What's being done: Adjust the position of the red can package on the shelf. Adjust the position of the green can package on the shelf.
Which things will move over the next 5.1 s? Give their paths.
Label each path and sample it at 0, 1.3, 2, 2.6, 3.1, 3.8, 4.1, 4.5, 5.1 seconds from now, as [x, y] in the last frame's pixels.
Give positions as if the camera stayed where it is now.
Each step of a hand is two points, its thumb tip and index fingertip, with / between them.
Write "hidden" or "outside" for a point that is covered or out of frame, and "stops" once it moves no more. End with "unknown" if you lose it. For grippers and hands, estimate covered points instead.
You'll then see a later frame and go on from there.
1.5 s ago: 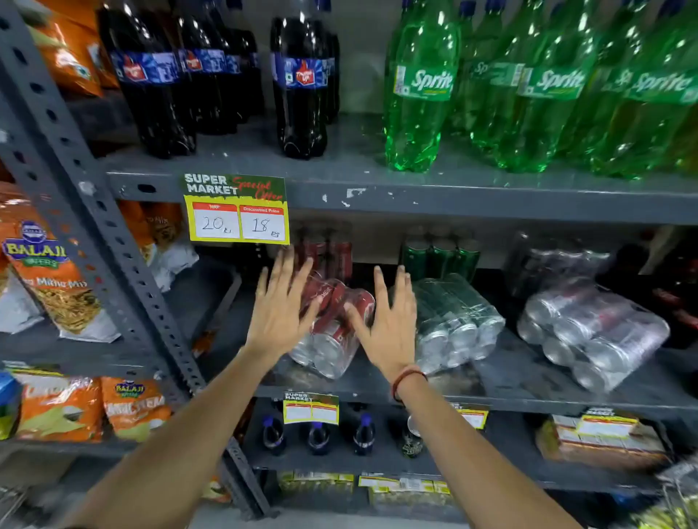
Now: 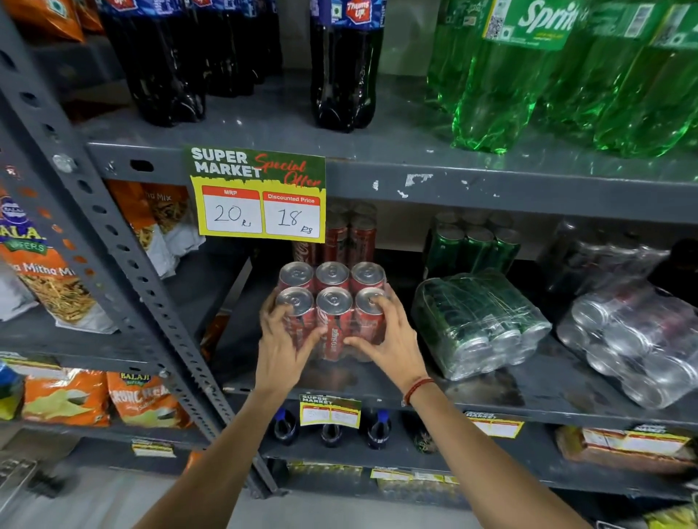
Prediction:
red Coca-Cola can six-pack: [330, 308] [311, 305] [321, 306] [336, 304] [298, 310] stops
green can six-pack: [478, 323] [478, 323] [478, 323] [478, 323] [478, 323] [486, 327] [510, 317] [520, 332] [525, 337]
left hand: [325, 323]/[294, 305] [316, 299]/[268, 284] [307, 337]/[295, 273] [303, 334]/[323, 266] [348, 289]/[335, 248] [459, 276]/[425, 279] [485, 279]/[453, 269] [498, 327]/[474, 309] [534, 338]/[476, 315]
right hand: [344, 337]/[369, 294] [319, 267]/[334, 249] [327, 288]/[350, 264] [348, 303]/[377, 276] [455, 274]/[474, 253] [483, 293]/[493, 264] [506, 305]/[525, 268] [508, 355]/[546, 317] [522, 310]/[514, 286]

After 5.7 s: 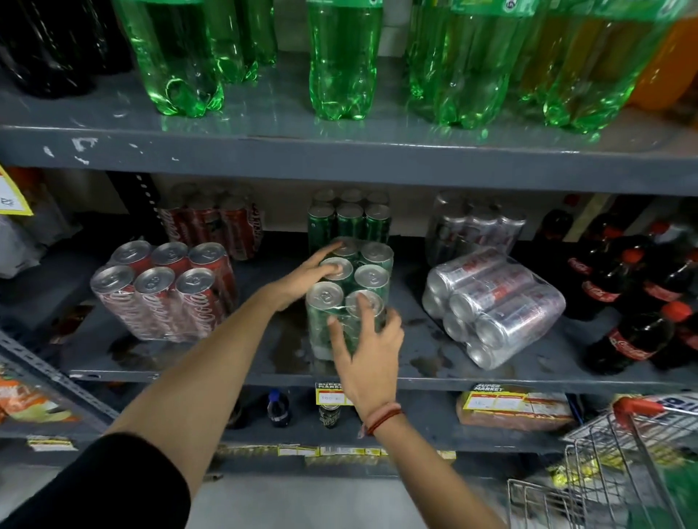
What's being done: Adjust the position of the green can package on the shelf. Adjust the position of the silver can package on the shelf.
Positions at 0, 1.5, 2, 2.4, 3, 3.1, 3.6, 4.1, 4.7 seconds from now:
silver can six-pack: [493, 305] [493, 305] [484, 307] [484, 305] [493, 296] [491, 299] [497, 299] [510, 309] [507, 301]
left hand: [342, 266]/[344, 244] [320, 312]/[328, 257] [505, 270]/[494, 244] [510, 266]/[484, 244] [486, 311]/[446, 264] [483, 325]/[445, 278] [510, 305]/[475, 274] [493, 273]/[490, 254] [573, 336]/[512, 296]
right hand: [332, 320]/[357, 294] [400, 289]/[421, 270] [509, 290]/[567, 291] [504, 288]/[545, 282] [510, 321]/[548, 276] [507, 330]/[541, 291] [523, 289]/[525, 251] [542, 314]/[551, 295] [525, 258]/[523, 248]

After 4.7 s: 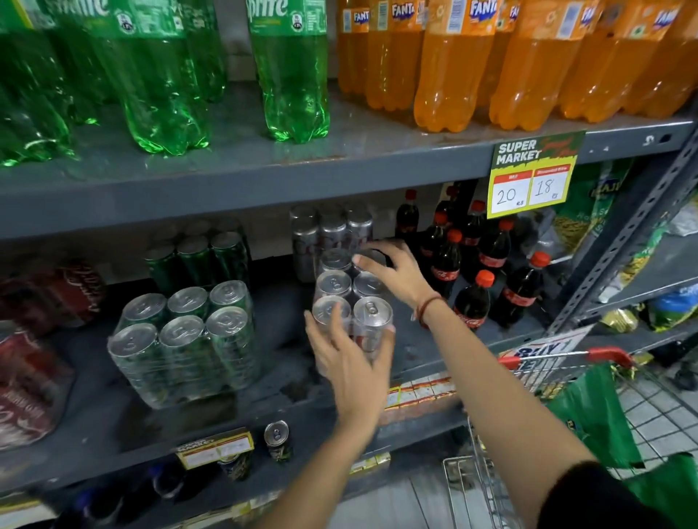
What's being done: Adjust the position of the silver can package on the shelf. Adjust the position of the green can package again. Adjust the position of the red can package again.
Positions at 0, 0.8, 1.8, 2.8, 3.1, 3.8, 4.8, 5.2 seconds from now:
red Coca-Cola can six-pack: [28, 385] [28, 385] [28, 385] [28, 385] [28, 385] [28, 385] [28, 385] [52, 369]
green can six-pack: [185, 342] [185, 342] [185, 342] [185, 342] [185, 342] [179, 364] [135, 391] [135, 391]
silver can six-pack: [352, 305] [355, 300] [365, 323] [366, 324] [379, 321] stops
left hand: [394, 328]/[344, 302] [330, 326]/[325, 269] [348, 355]/[335, 285] [307, 348]/[285, 273] [186, 350]/[156, 274] [161, 400]/[137, 313] [96, 425]/[69, 324] outside
right hand: [354, 261]/[358, 251] [364, 304]/[383, 264] [387, 345]/[384, 278] [346, 329]/[377, 257] [215, 352]/[232, 270] [201, 387]/[213, 306] [141, 389]/[183, 296] outside

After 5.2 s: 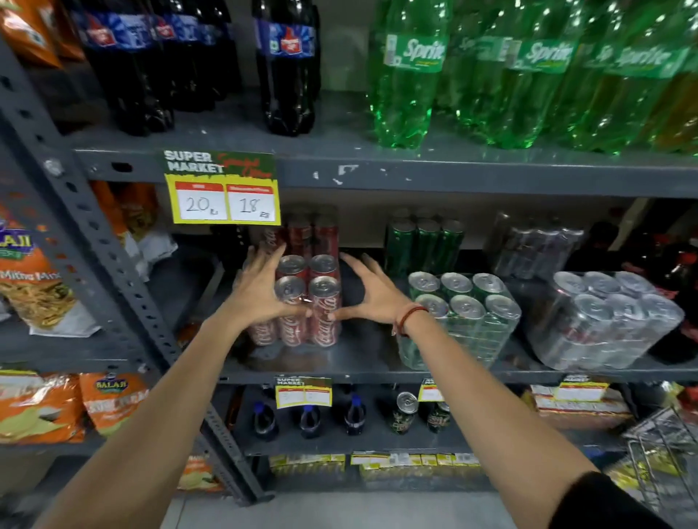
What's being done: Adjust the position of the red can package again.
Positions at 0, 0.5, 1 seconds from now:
left hand: [311, 310]/[281, 241] [283, 322]/[265, 266] [283, 337]/[264, 276]
right hand: [329, 317]/[341, 254] [306, 320]/[322, 266] [309, 335]/[322, 276]

